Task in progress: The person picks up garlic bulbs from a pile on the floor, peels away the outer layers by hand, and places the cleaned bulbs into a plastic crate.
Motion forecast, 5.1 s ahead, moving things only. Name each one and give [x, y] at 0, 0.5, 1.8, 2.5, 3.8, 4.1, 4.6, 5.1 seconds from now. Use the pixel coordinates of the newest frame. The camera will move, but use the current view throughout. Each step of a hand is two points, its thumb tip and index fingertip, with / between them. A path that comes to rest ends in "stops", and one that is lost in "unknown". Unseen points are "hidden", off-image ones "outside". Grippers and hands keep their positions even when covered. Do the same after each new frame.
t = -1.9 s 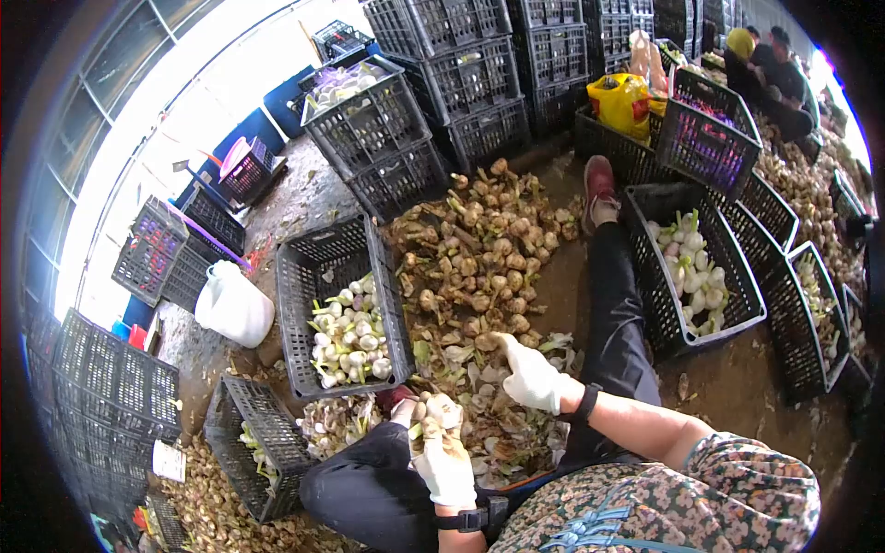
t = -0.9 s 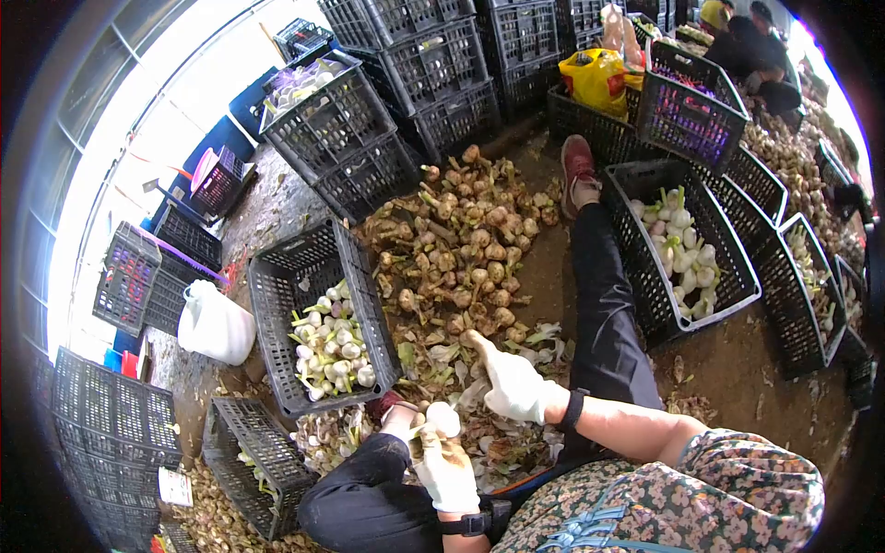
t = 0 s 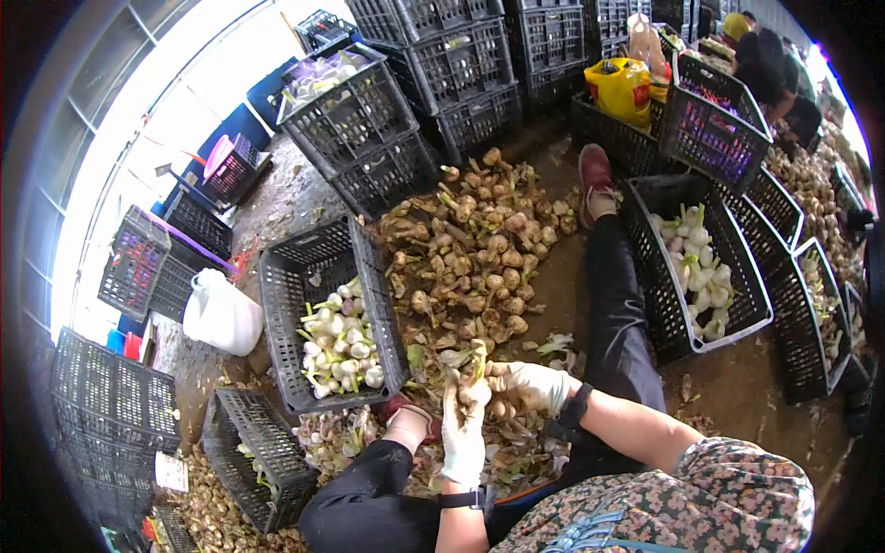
garlic bulb: [474, 391] [459, 437] hidden hidden [468, 459] [484, 454] [505, 421] [495, 404]
left hand: [478, 400]/[454, 377] [464, 434]/[437, 418] [425, 500]/[433, 466] [476, 482]/[453, 450] [458, 461]/[457, 451] [465, 453]/[461, 447] [438, 437]/[416, 424] [483, 417]/[476, 412]
right hand: [490, 376]/[472, 376] [460, 440]/[450, 427] outside outside [492, 473]/[471, 440] [504, 470]/[480, 437] [530, 417]/[499, 414] [502, 407]/[496, 392]

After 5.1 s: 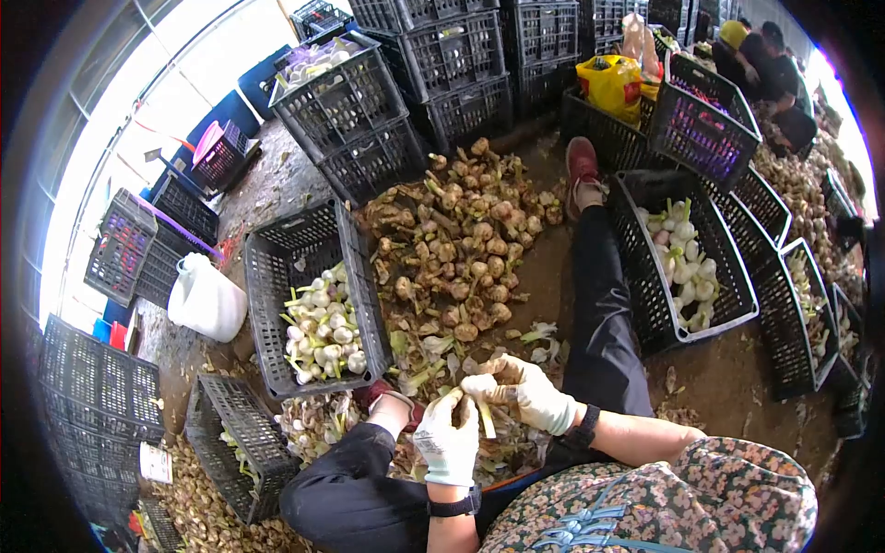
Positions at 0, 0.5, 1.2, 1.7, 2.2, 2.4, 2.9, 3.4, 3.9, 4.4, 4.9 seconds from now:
garlic bulb: [478, 386] [484, 380] [493, 366] [452, 390] hidden hidden hidden hidden hidden hidden hidden
garlic bulb: hidden hidden hidden hidden hidden [447, 352] [439, 396] [439, 424] [430, 438] [428, 442] [436, 447]
left hand: [466, 399]/[459, 394] [474, 397]/[463, 390] [458, 397]/[446, 394] [428, 387]/[439, 378] [362, 375]/[376, 366] [417, 378]/[426, 373] [451, 401]/[423, 379] [459, 424]/[404, 405] [444, 455]/[406, 414] [436, 451]/[418, 429] [445, 466]/[406, 433]
right hand: [486, 388]/[479, 374] [491, 381]/[486, 370] [508, 362]/[487, 363] [480, 383]/[476, 388] [465, 334]/[464, 323] [447, 352]/[442, 337] [441, 392]/[440, 388] [448, 426]/[442, 423] [479, 444]/[436, 422] [484, 419]/[447, 421] [472, 407]/[462, 362]

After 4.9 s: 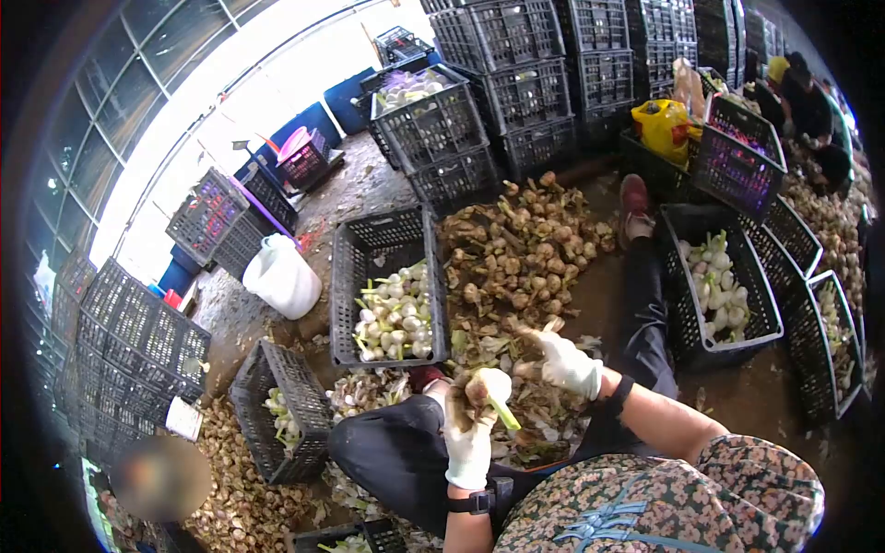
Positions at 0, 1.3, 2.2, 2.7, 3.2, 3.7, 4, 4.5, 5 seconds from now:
garlic bulb: [491, 387] [537, 353] hidden hidden hidden hidden hidden hidden hidden
garlic bulb: hidden hidden [542, 335] [501, 363] [499, 373] [503, 377] [505, 383] [514, 368] [519, 373]
left hand: [496, 403]/[467, 375] [444, 376]/[451, 368] [507, 368]/[491, 357] [515, 379]/[487, 353] [514, 387]/[484, 359] [523, 385]/[491, 359] [499, 400]/[492, 366] [504, 388]/[485, 367] [505, 387]/[498, 384]
right hand: [522, 369]/[519, 334] [557, 352]/[536, 360] [555, 335]/[550, 330] [505, 353]/[495, 347] [520, 367]/[512, 362] [536, 370]/[522, 363] [537, 350]/[523, 347] [522, 373]/[512, 358] [524, 384]/[520, 358]

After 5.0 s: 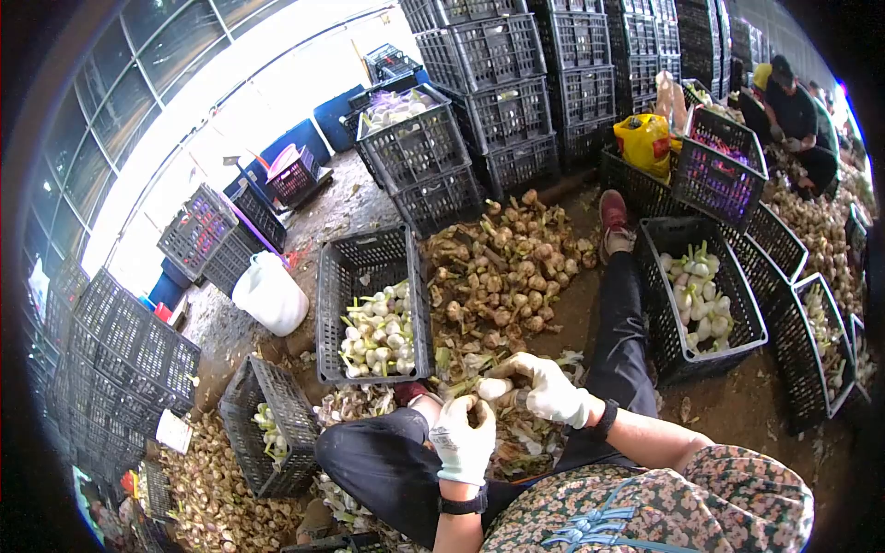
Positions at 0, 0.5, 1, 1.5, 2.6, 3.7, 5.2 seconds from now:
pinkish garlic bulb: hidden hidden hidden hidden [474, 367] [480, 397] [473, 394]
left hand: [480, 401]/[474, 398] [484, 401]/[479, 398] [448, 388]/[457, 383] [488, 375]/[472, 366] [477, 380]/[462, 359] [481, 401]/[467, 375] [455, 400]/[455, 396]
right hand: [498, 398]/[494, 373] [506, 395]/[501, 373] [523, 379]/[493, 368] [521, 356]/[508, 371] [476, 360]/[470, 359] [495, 393]/[468, 350] [478, 399]/[467, 378]

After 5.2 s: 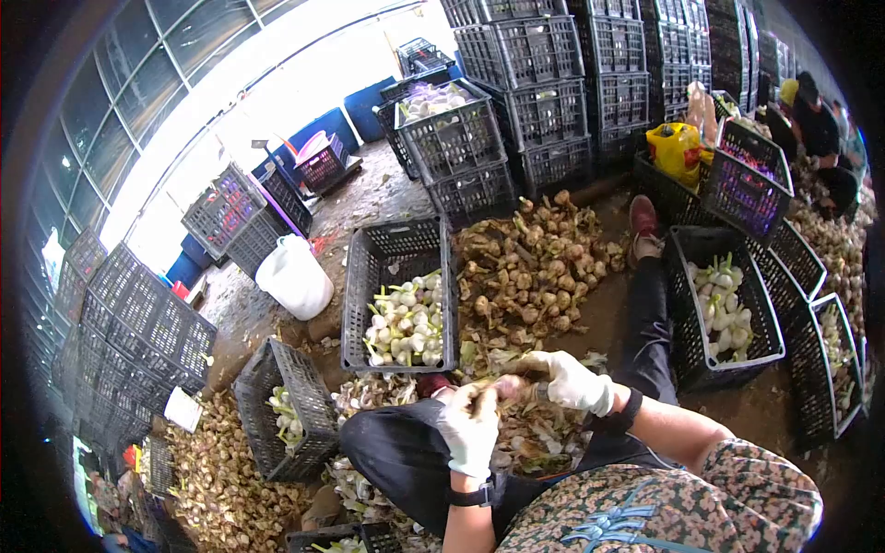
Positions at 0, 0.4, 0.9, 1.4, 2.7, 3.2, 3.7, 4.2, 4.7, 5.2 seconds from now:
pinkish garlic bulb: [510, 386] [517, 374] [547, 340] [530, 370] [530, 374] [540, 364] [543, 365] [555, 353] [528, 358] [537, 367]
left hand: [491, 391]/[491, 387] [482, 390]/[481, 380] [486, 400]/[483, 378] [520, 381]/[511, 377] [496, 379]/[498, 374] [463, 385]/[472, 376] [532, 380]/[520, 374] [513, 380]/[511, 374] [537, 367]/[519, 353] [519, 370]/[517, 365]
right hand: [517, 391]/[506, 369] [520, 382]/[510, 369] [554, 345]/[551, 328] [537, 381]/[533, 360] [540, 379]/[529, 364] [555, 371]/[536, 354] [555, 365]/[539, 357] [573, 357]/[553, 353] [543, 365]/[535, 344] [558, 353]/[538, 356]

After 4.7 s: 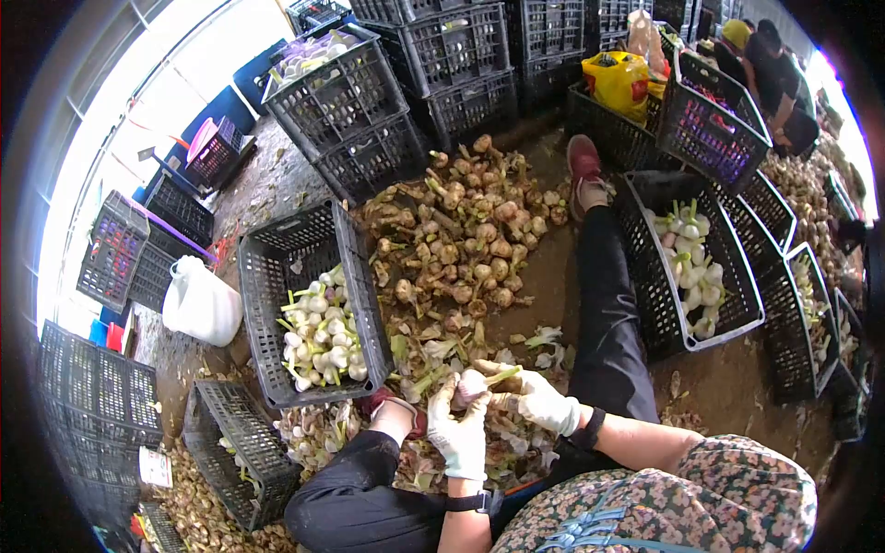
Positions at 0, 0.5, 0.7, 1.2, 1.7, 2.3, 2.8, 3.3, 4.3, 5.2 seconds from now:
pinkish garlic bulb: [470, 386] [483, 399] [502, 377] hidden hidden hidden hidden hidden hidden hidden
garlic bulb: hidden hidden hidden [500, 295] [452, 380] [438, 456] [437, 454] [446, 453] [458, 454] [465, 454]
left hand: [483, 392]/[458, 376] [461, 402]/[458, 396] [452, 403]/[434, 391] [358, 382]/[383, 366] [449, 388]/[442, 371] [458, 455]/[413, 428] [452, 451]/[415, 436] [457, 449]/[422, 433] [478, 456]/[439, 433] [462, 462]/[455, 434]
right hand: [490, 399]/[475, 367] [507, 384]/[481, 387] [519, 369]/[495, 369] [507, 300]/[508, 284] [480, 383]/[465, 372] [447, 459]/[438, 444] [442, 457]/[438, 446] [449, 462]/[442, 453] [473, 460]/[449, 440] [485, 436]/[484, 434]

